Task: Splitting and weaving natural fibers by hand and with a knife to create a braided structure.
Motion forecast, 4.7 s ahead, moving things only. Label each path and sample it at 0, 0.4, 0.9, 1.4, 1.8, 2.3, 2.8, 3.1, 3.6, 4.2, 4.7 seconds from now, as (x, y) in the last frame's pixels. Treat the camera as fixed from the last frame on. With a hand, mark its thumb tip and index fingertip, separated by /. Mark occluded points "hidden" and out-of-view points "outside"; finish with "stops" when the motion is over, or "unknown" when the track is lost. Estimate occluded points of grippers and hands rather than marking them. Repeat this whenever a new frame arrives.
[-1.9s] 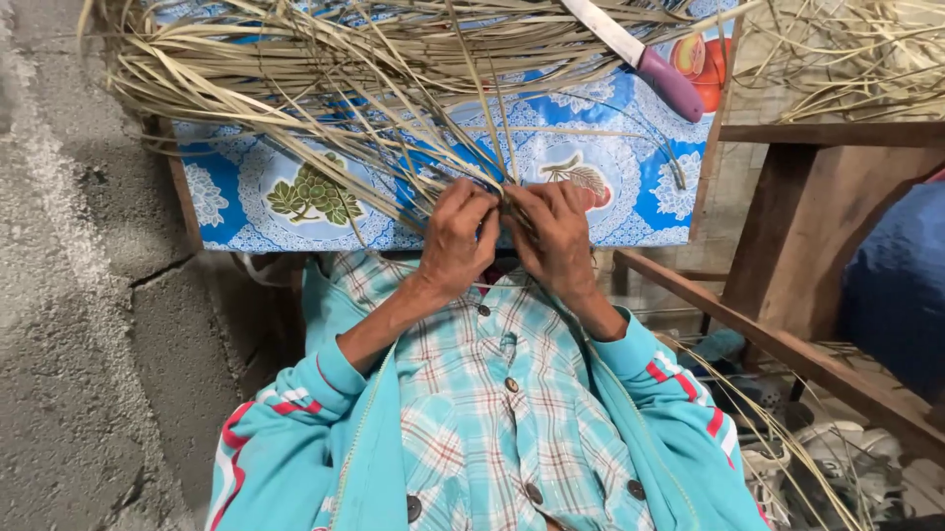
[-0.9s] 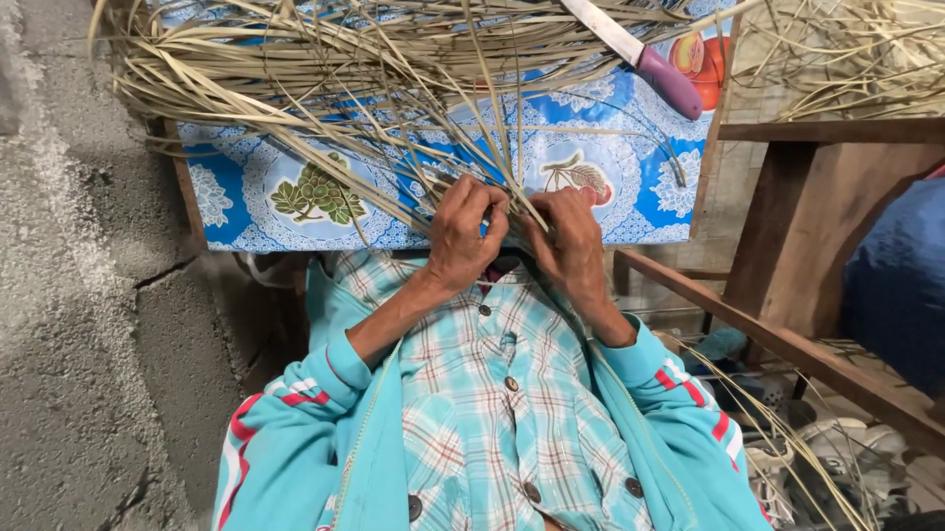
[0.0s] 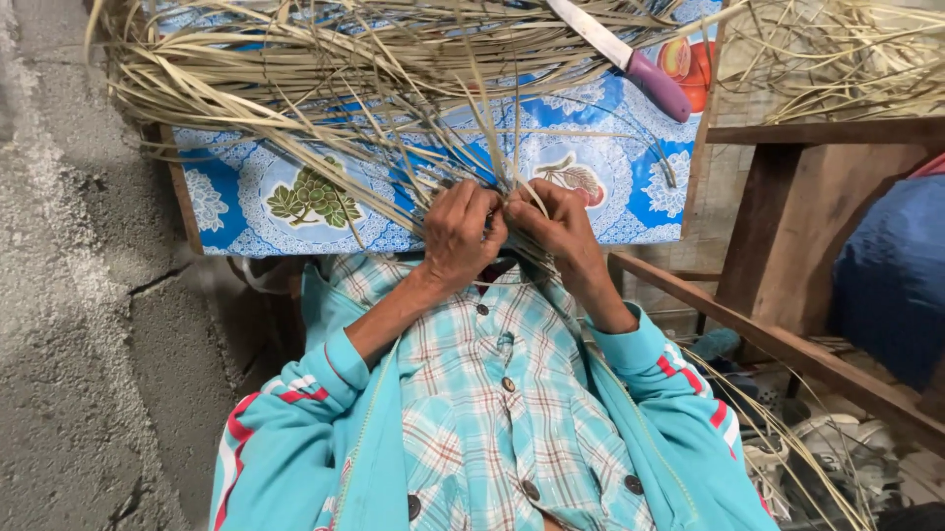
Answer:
partly braided fiber bundle: (506, 202) (506, 217) (502, 221) (509, 214) (510, 204) (519, 200) (502, 200) (496, 208) (494, 214) stops
right hand: (503, 209)/(503, 215) (785, 175)/(862, 101) (526, 226)/(549, 181) (535, 211)/(530, 202) (527, 198)/(527, 186) (521, 205)/(519, 199) (501, 208)/(505, 208) (513, 202)/(512, 216) (823, 71)/(781, 56) (478, 234)/(472, 224) (511, 253)/(534, 255)

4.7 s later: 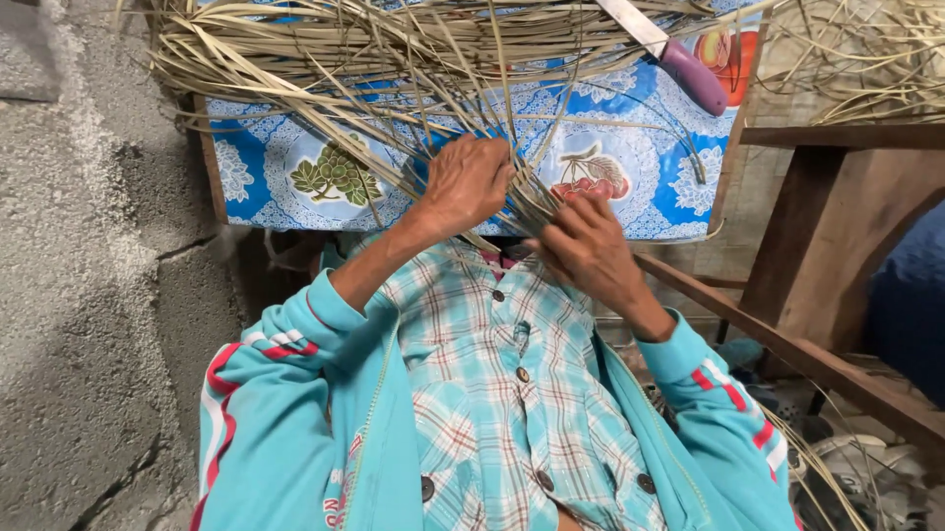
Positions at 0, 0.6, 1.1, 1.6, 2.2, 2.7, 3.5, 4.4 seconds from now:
knife with purple handle: (664, 49) (664, 49) (664, 49) (666, 38) (727, 127) (599, 105) (602, 90) (633, 182)
long dried fiber strip: (391, 177) (391, 177) (398, 175) (374, 176) (474, 130) (566, 121) (576, 108) (646, 168)
left hand: (506, 170)/(496, 179) (513, 159)/(501, 158) (460, 214)/(462, 221) (488, 236)/(478, 244) (528, 137)/(526, 72) (570, 122)/(579, 93) (577, 111)/(579, 120) (482, 47)/(495, 54)
right hand: (531, 238)/(553, 241) (591, 253)/(591, 247) (616, 158)/(618, 154) (661, 79)/(701, 54) (728, 151)/(732, 131) (591, 122)/(586, 135) (599, 97)/(581, 122) (628, 197)/(666, 221)

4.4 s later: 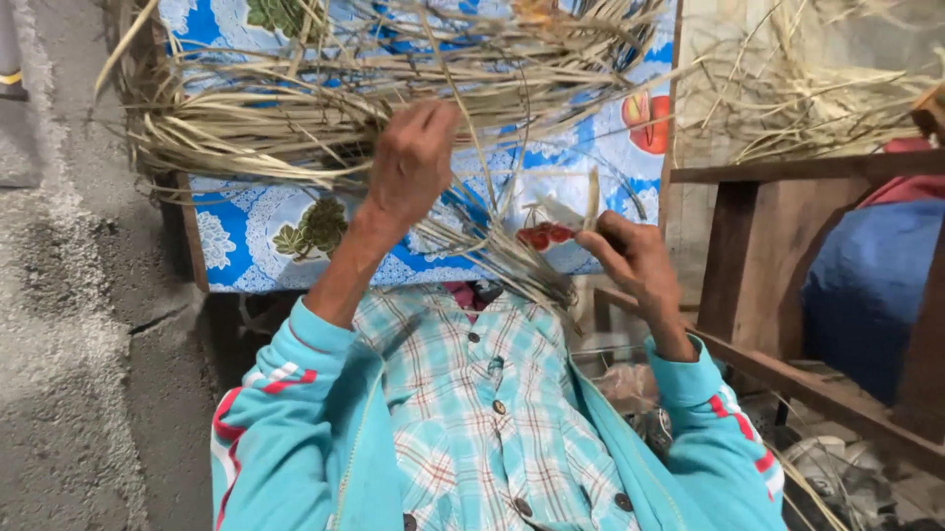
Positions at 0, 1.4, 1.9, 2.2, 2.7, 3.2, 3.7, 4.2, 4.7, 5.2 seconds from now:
knife with purple handle: (583, 226) (584, 203) stops
long dried fiber strip: (592, 214) (457, 251) (446, 251) (438, 219) (431, 182) (445, 177) (480, 126) (488, 112) (455, 242) (503, 281)
left hand: (445, 123)/(457, 128) (237, 329)/(244, 319) (263, 292)/(258, 288) (263, 295)/(257, 298) (293, 283)/(297, 277) (415, 168)/(431, 166) (389, 122)/(398, 109) (374, 123)/(382, 106) (506, 250)/(516, 250) (546, 314)/(549, 332)
right hand: (581, 239)/(615, 257) (483, 248)/(486, 241) (474, 243)/(477, 238) (463, 215)/(464, 215) (444, 182)/(446, 174) (483, 180)/(485, 182) (611, 120)/(610, 125) (672, 105)/(675, 99) (521, 240)/(478, 229) (512, 297)/(497, 283)

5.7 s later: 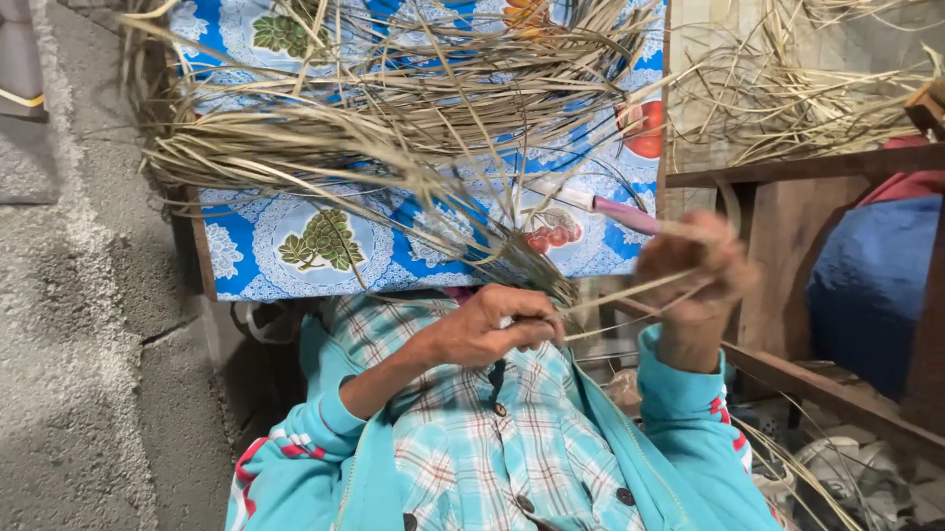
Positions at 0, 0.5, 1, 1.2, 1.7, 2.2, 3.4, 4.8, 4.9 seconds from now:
long dried fiber strip: (605, 299) (550, 268) (567, 243) (547, 240) (491, 221) (454, 229) (537, 246) (560, 265) (561, 265)
left hand: (554, 328)/(555, 342) (472, 290)/(491, 310) (479, 281)/(493, 290) (447, 280)/(452, 302) (410, 272)/(426, 272) (364, 268)/(373, 265) (539, 264)/(536, 262) (490, 250)/(495, 249) (489, 248)/(494, 248)
right hand: (720, 256)/(704, 260) (767, 135)/(776, 139) (748, 142)/(750, 141) (755, 142)/(756, 140) (754, 150)/(757, 151) (755, 155)/(759, 157) (548, 273)/(542, 252) (512, 273)/(506, 266) (512, 273)/(507, 269)

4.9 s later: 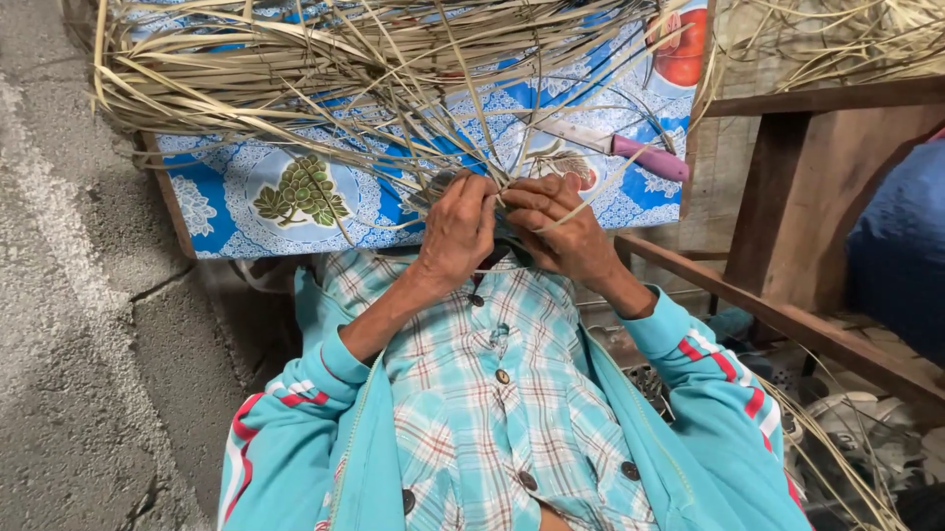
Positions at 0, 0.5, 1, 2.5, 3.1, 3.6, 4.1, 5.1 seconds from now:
partly braided fiber bundle: (501, 204) (502, 200) (504, 194) (501, 183) (505, 200) (513, 195) stops
long dried fiber strip: (569, 215) (577, 222) (562, 189) (542, 167) (569, 212) (576, 205) (575, 201) (575, 193)
left hand: (487, 195)/(493, 195) (489, 189)/(494, 193) (501, 193)/(498, 194) (494, 195)/(497, 189) (494, 183)/(501, 188) (497, 191)/(500, 191) (500, 193)/(504, 191) (508, 200)/(507, 199)
right hand: (512, 225)/(505, 220) (511, 230)/(507, 225) (511, 205)/(514, 202) (503, 190)/(501, 176) (504, 207)/(511, 202) (519, 208)/(524, 202) (515, 209)/(522, 213) (523, 204)/(519, 204)

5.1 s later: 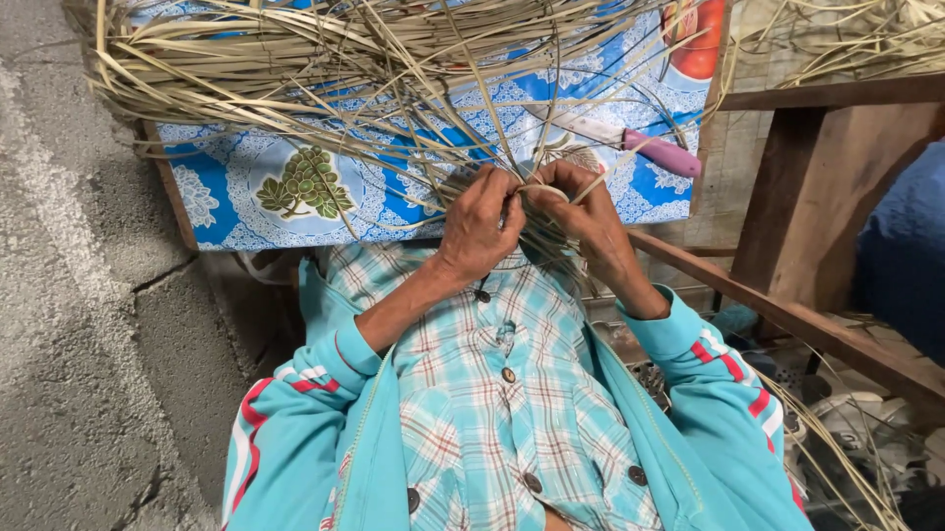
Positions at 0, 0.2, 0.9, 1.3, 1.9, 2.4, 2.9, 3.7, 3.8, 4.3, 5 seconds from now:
long dried fiber strip: (585, 190) (586, 186) (583, 200) (604, 209) (587, 188) (587, 187) (586, 180) (589, 222) (591, 223) (597, 217) (643, 287)
left hand: (515, 196)/(515, 195) (515, 199)/(514, 197) (503, 188)/(508, 192) (504, 186)/(508, 182) (518, 201)/(520, 193) (517, 196)/(519, 194) (520, 198)/(520, 197) (506, 195)/(514, 190) (510, 195)/(514, 191) (515, 206)/(515, 193) (494, 193)/(502, 180)
right hand: (531, 201)/(527, 201) (526, 199)/(525, 198) (522, 203)/(522, 193) (536, 206)/(546, 205) (532, 207)/(530, 204) (535, 204)/(523, 180) (531, 191)/(517, 179) (521, 216)/(522, 210) (522, 218)/(525, 212) (523, 229)/(526, 201) (755, 375)/(737, 327)

